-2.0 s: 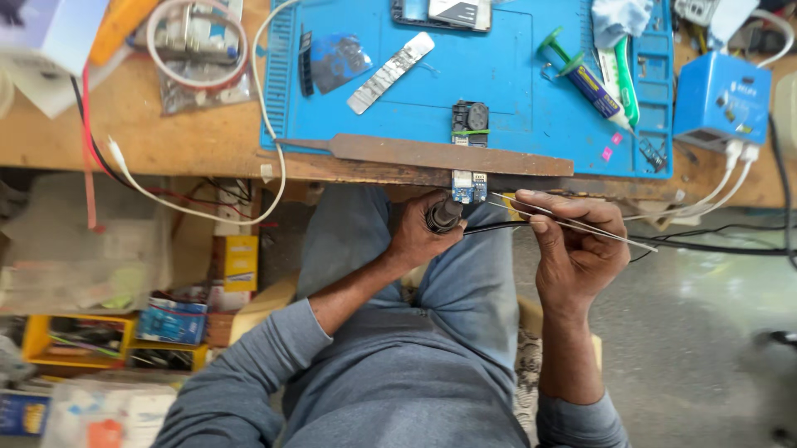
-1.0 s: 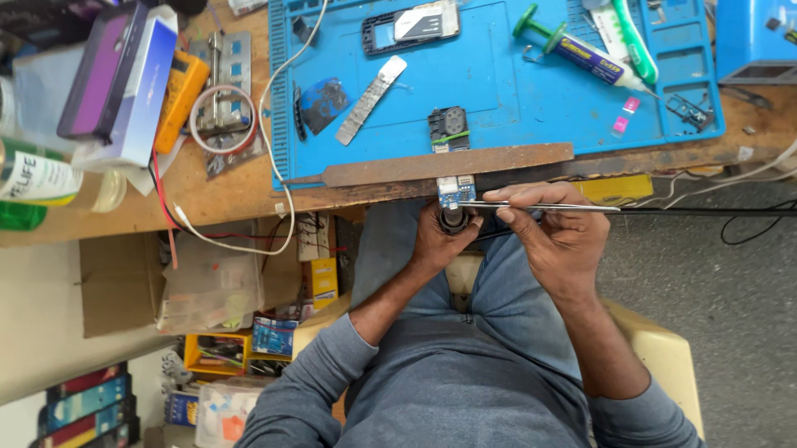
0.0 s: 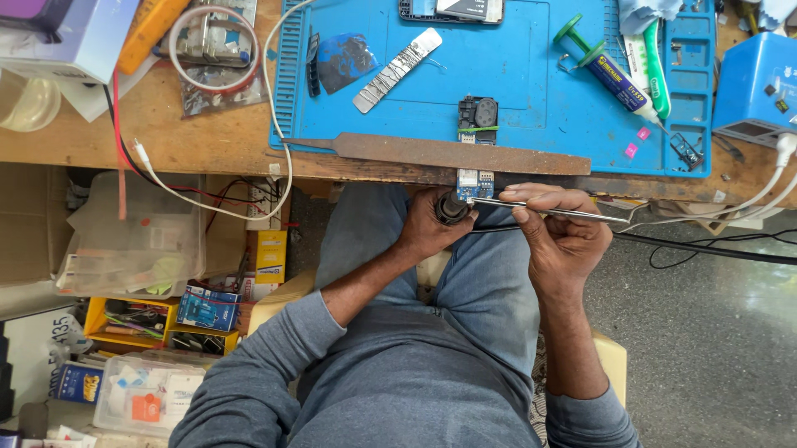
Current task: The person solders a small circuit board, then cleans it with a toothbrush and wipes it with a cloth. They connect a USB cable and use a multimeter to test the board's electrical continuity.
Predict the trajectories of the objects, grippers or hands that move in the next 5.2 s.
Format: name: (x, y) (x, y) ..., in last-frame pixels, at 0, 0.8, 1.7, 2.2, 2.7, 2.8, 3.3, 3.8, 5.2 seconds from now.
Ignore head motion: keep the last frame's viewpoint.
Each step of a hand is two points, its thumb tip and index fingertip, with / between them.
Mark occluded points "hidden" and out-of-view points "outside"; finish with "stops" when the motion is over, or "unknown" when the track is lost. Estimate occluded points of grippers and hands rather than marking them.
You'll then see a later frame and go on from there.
hot air gun handle: (452, 208) (463, 209) (469, 203) stops
metal tweezers: (552, 210) (561, 207) (573, 205) (575, 204) (574, 204) (574, 204) (578, 202) stops
left hand: (476, 217)/(467, 213) (485, 218)/(482, 201) (491, 215)/(483, 204) (492, 214)/(483, 203) stops
right hand: (517, 209)/(535, 201) (526, 206)/(545, 200) (536, 206)/(557, 198) (535, 205)/(554, 196) (535, 206)/(553, 197) (536, 206)/(554, 197) (539, 204)/(558, 193) (544, 199)/(563, 195) (546, 197)/(565, 191)

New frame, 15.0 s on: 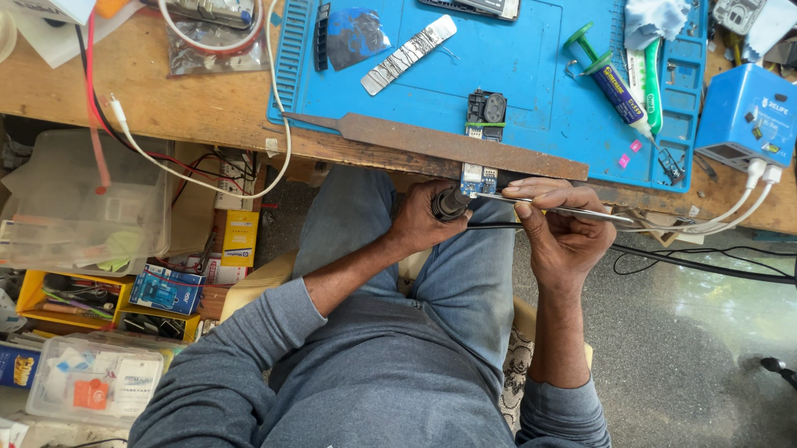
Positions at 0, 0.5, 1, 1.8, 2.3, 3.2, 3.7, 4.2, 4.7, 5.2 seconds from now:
hot air gun handle: (448, 204) (448, 204) (449, 205) (454, 209) (448, 205) (426, 234) (424, 243) outside outside outside
metal tweezers: (555, 208) (555, 208) (555, 208) (555, 207) (552, 205) (693, 227) (708, 87) (691, 108) stops
left hand: (469, 216)/(465, 203) (470, 217)/(466, 202) (468, 218)/(467, 200) (473, 222)/(472, 203) (469, 219)/(469, 200) (457, 257)/(450, 233) (446, 284)/(456, 232) (580, 354)/(618, 188) (407, 288)/(408, 192) (296, 211)/(292, 163)
right hand: (520, 201)/(541, 200) (521, 202)/(541, 199) (519, 201)/(540, 201) (518, 201)/(541, 200) (517, 201)/(537, 198) (661, 211)/(696, 191) (687, 130)/(710, 107) outside outside outside

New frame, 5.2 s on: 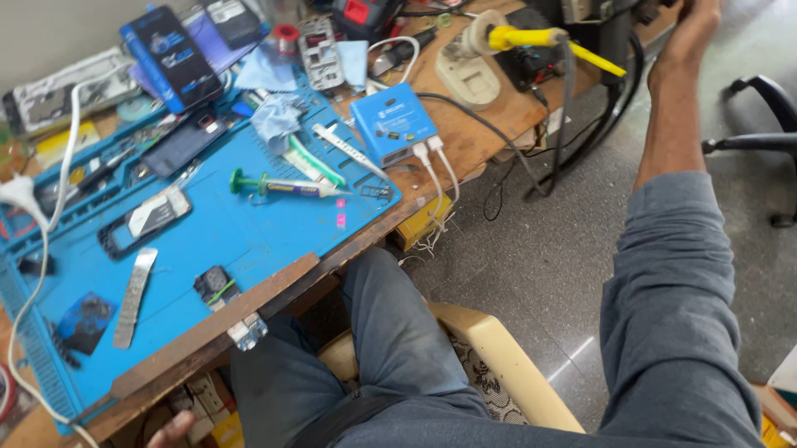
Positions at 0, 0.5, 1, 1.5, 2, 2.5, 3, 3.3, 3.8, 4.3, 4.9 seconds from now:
rusty flat metal file: (218, 326) (234, 318) (185, 276) (70, 343) (58, 355) outside outside outside outside outside outside
small phone circuit board: (230, 307) (230, 307) (247, 295) (239, 277) (248, 277) stops
thin red and white tape roll: (4, 396) (4, 396) (4, 396) (4, 396) (4, 396) (4, 396) (4, 396) (4, 396) (4, 396) (12, 376) hidden
left hand: (211, 422)/(174, 393) (249, 333)/(225, 294) (205, 296)/(181, 274) (106, 347)/(73, 332) (99, 375)/(61, 359) outside outside (29, 386)/outside (42, 390)/(3, 360) outside (92, 334)/(37, 303)
right hand: outside (423, 233)/(423, 209) (300, 306)/(299, 272) (308, 258)/(280, 229) (380, 206)/(373, 198) (398, 189)/(392, 177) (387, 196)/(379, 190) (363, 202)/(350, 188) (342, 200)/(331, 186) (90, 352)/(88, 347) unknown

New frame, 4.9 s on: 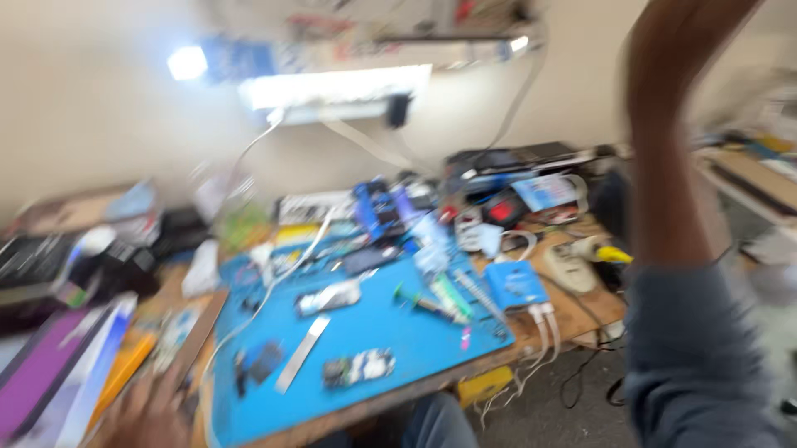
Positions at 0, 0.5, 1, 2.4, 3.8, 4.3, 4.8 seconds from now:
rusty flat metal file: (193, 342) (167, 383) stops
small phone circuit board: (359, 368) (359, 368) (359, 368) (356, 384) outside stops
green and white toothbrush: (455, 296) (455, 296) (455, 296) (477, 267) outside outside outside

